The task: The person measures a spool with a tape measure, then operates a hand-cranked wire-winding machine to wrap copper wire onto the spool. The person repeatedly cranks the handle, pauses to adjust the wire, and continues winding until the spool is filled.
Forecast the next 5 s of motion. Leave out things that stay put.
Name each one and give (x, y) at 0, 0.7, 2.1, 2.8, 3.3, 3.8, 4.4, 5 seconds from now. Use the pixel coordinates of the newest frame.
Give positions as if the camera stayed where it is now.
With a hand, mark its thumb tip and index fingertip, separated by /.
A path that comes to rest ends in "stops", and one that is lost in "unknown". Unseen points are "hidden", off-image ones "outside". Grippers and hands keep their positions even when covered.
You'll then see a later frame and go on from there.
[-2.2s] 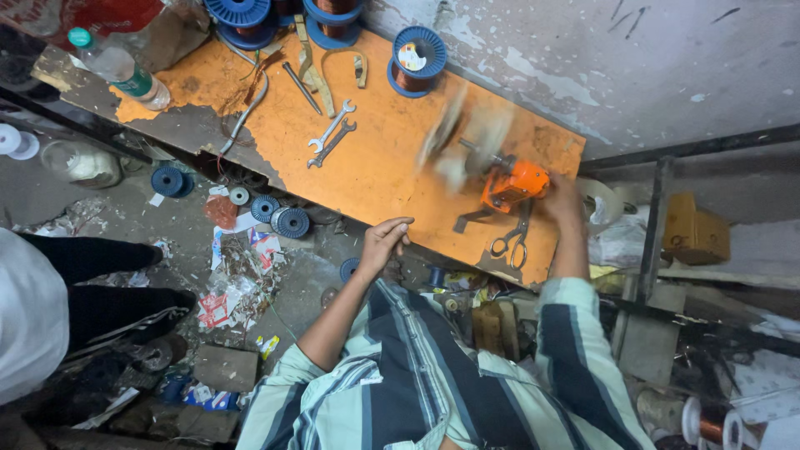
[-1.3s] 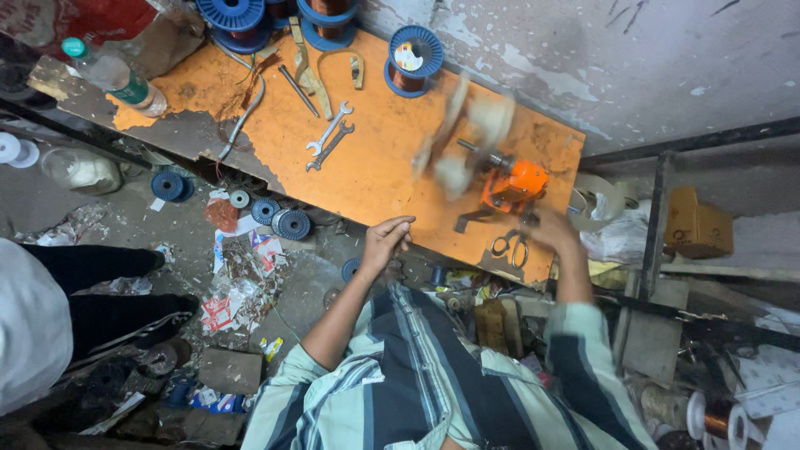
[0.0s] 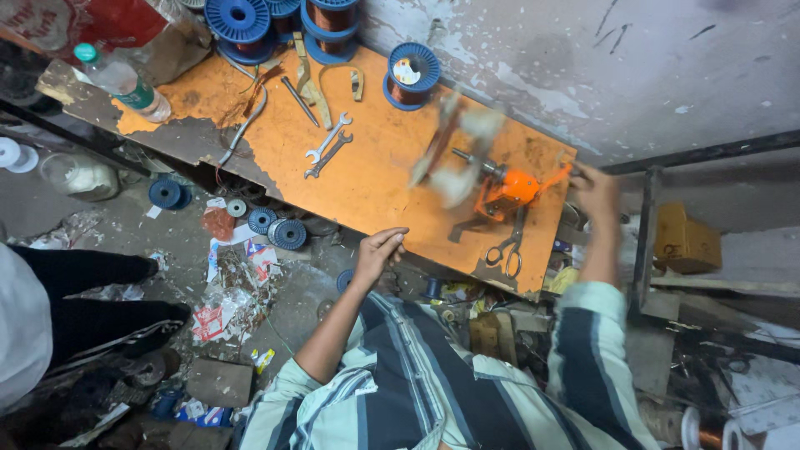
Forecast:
wooden winding arm with two white spools: (462, 153) (454, 156) (468, 154) (469, 155) (476, 169) (474, 165) (466, 157) (470, 165)
left hand: (399, 238)/(405, 231) (396, 235)/(401, 228) (400, 227)/(405, 222) (414, 240)/(419, 235) (416, 248)/(422, 243) (405, 279)/(410, 274) (435, 189)/(429, 161) (433, 202)/(428, 169)
right hand: (572, 178)/(573, 161) (575, 193)/(576, 176) (513, 236)/(518, 223) (516, 201)/(522, 190) (463, 227)/(471, 216) (426, 256)/(421, 243) (417, 259)/(414, 251) (574, 232)/(577, 219)

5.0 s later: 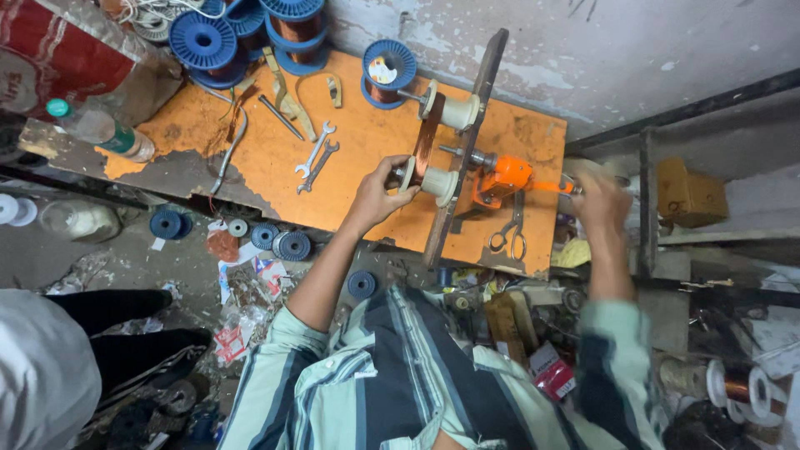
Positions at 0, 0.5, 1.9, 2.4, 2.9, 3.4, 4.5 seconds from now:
wooden winding arm with two white spools: (451, 148) (444, 144) (426, 140) (442, 158) (479, 182) (488, 188) (459, 178)
left hand: (418, 192)/(408, 160) (416, 182)/(403, 156) (387, 225)/(396, 217) (389, 232)/(395, 229) (395, 258)/(402, 253) (287, 180)/(289, 174) (304, 192)/(303, 190)
right hand: (572, 197)/(573, 183) (483, 177)/(503, 144) (442, 202)/(454, 185) (437, 180)/(441, 162) (448, 196)/(454, 191) (464, 205)/(469, 206) (391, 234)/(394, 221)

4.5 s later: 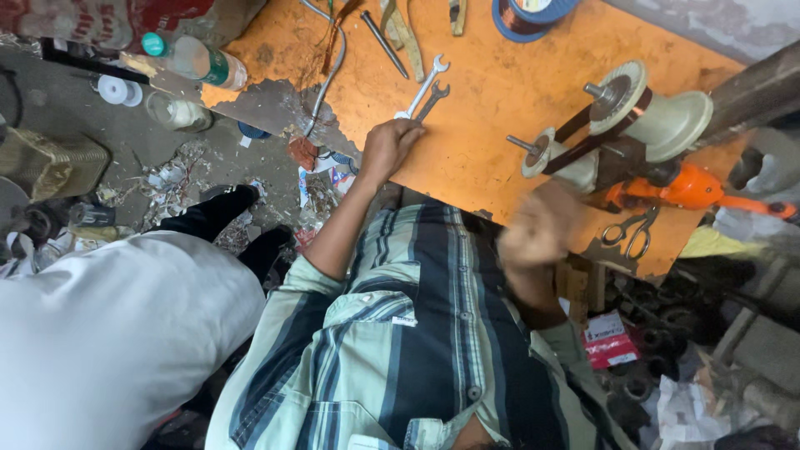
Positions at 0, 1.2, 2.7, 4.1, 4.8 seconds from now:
left hand: (422, 129)/(419, 127) (501, 193)/(502, 167) (513, 180)/(505, 183) (510, 180)/(500, 187) (518, 178)/(508, 187)
right hand: (527, 202)/(535, 188) (505, 184)/(500, 176) (573, 159)/(570, 161) (572, 161)/(573, 159) (568, 157)/(573, 171)

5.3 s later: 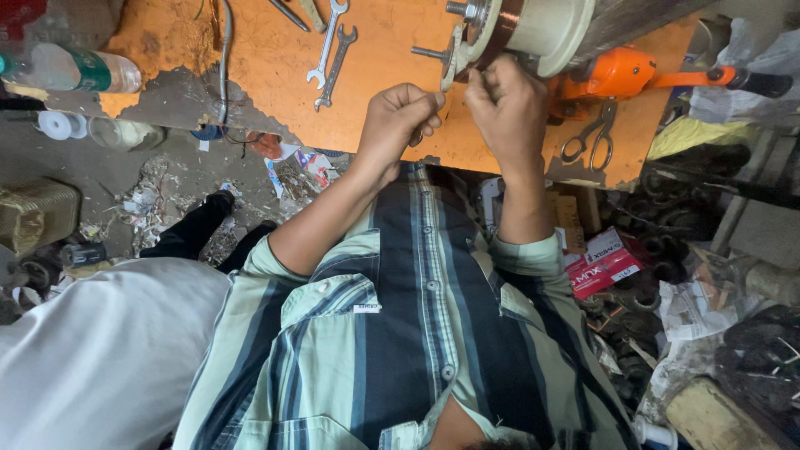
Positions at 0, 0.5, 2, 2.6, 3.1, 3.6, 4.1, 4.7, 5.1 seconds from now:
metal scissors: (595, 134) (595, 134) (595, 134) (595, 134) (595, 134) (595, 134) (587, 132) (473, 173) (472, 166)
left hand: (438, 98)/(431, 114) (445, 85)/(446, 96) (452, 85)/(449, 78) (458, 97)/(457, 83) (455, 101)/(454, 91) (449, 98)/(448, 89) (443, 89)/(448, 95) (443, 92)/(442, 82) (445, 95)/(444, 80)
right hand: (474, 72)/(487, 83) (490, 71)/(494, 62) (475, 86)/(470, 81) (470, 99)/(471, 92) (465, 102)/(467, 89) (453, 128)/(458, 115) (575, 143)/(581, 148) (477, 228)/(477, 215) (478, 225)/(477, 212)

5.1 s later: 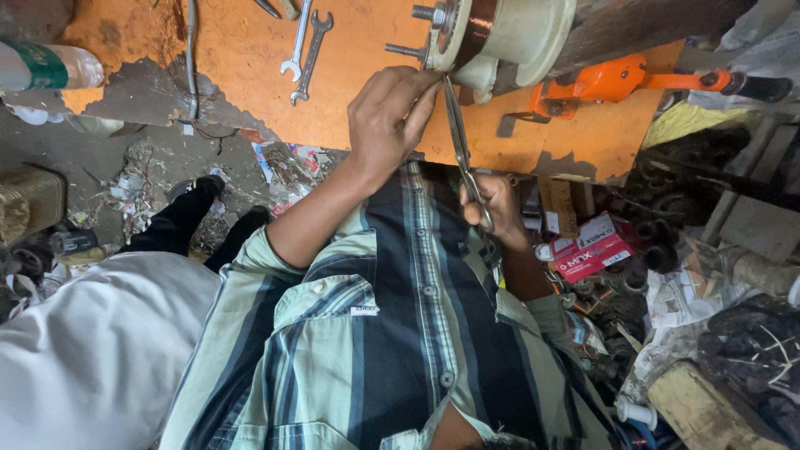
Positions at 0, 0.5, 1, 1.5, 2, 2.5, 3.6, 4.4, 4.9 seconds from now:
orange hand-cranked winding machine: (609, 77) (609, 77) (609, 77) outside (553, 2) (552, 2) outside outside outside
wooden winding arm with two white spools: (502, 46) (502, 46) (502, 46) outside outside outside outside outside outside
metal scissors: (464, 162) (509, 190) (545, 114) stops
left hand: (436, 84)/(435, 68) (351, 38)/(334, 8) (344, 46)/outside (408, 147)/(416, 136) (400, 130)/(406, 120) stops
right hand: (468, 218)/(467, 203) (520, 227)/(532, 222) (622, 135)/(669, 121) outside outside outside outside outside (595, 75)/(595, 56)

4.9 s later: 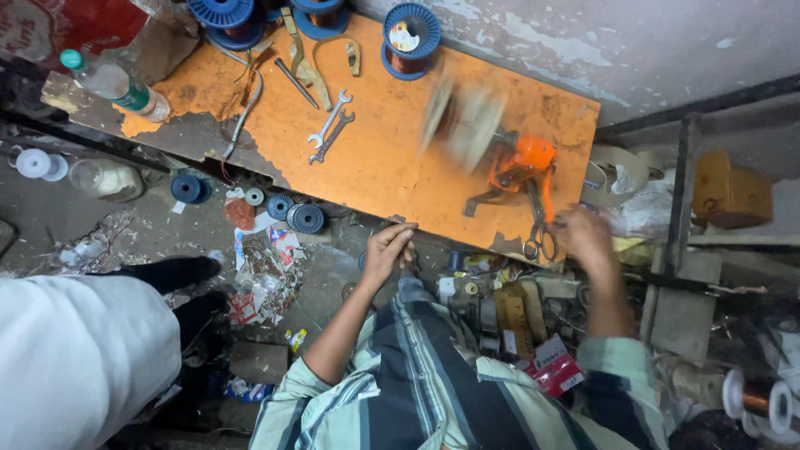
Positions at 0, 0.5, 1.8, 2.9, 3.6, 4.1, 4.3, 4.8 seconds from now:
right hand: (560, 227)/(560, 214) (537, 160)/(543, 167) (583, 138)/(581, 124) (600, 197)/(606, 180) (601, 198)/(609, 177) (544, 232)/(547, 215) (611, 189)/(618, 168) (547, 231)/(547, 210)

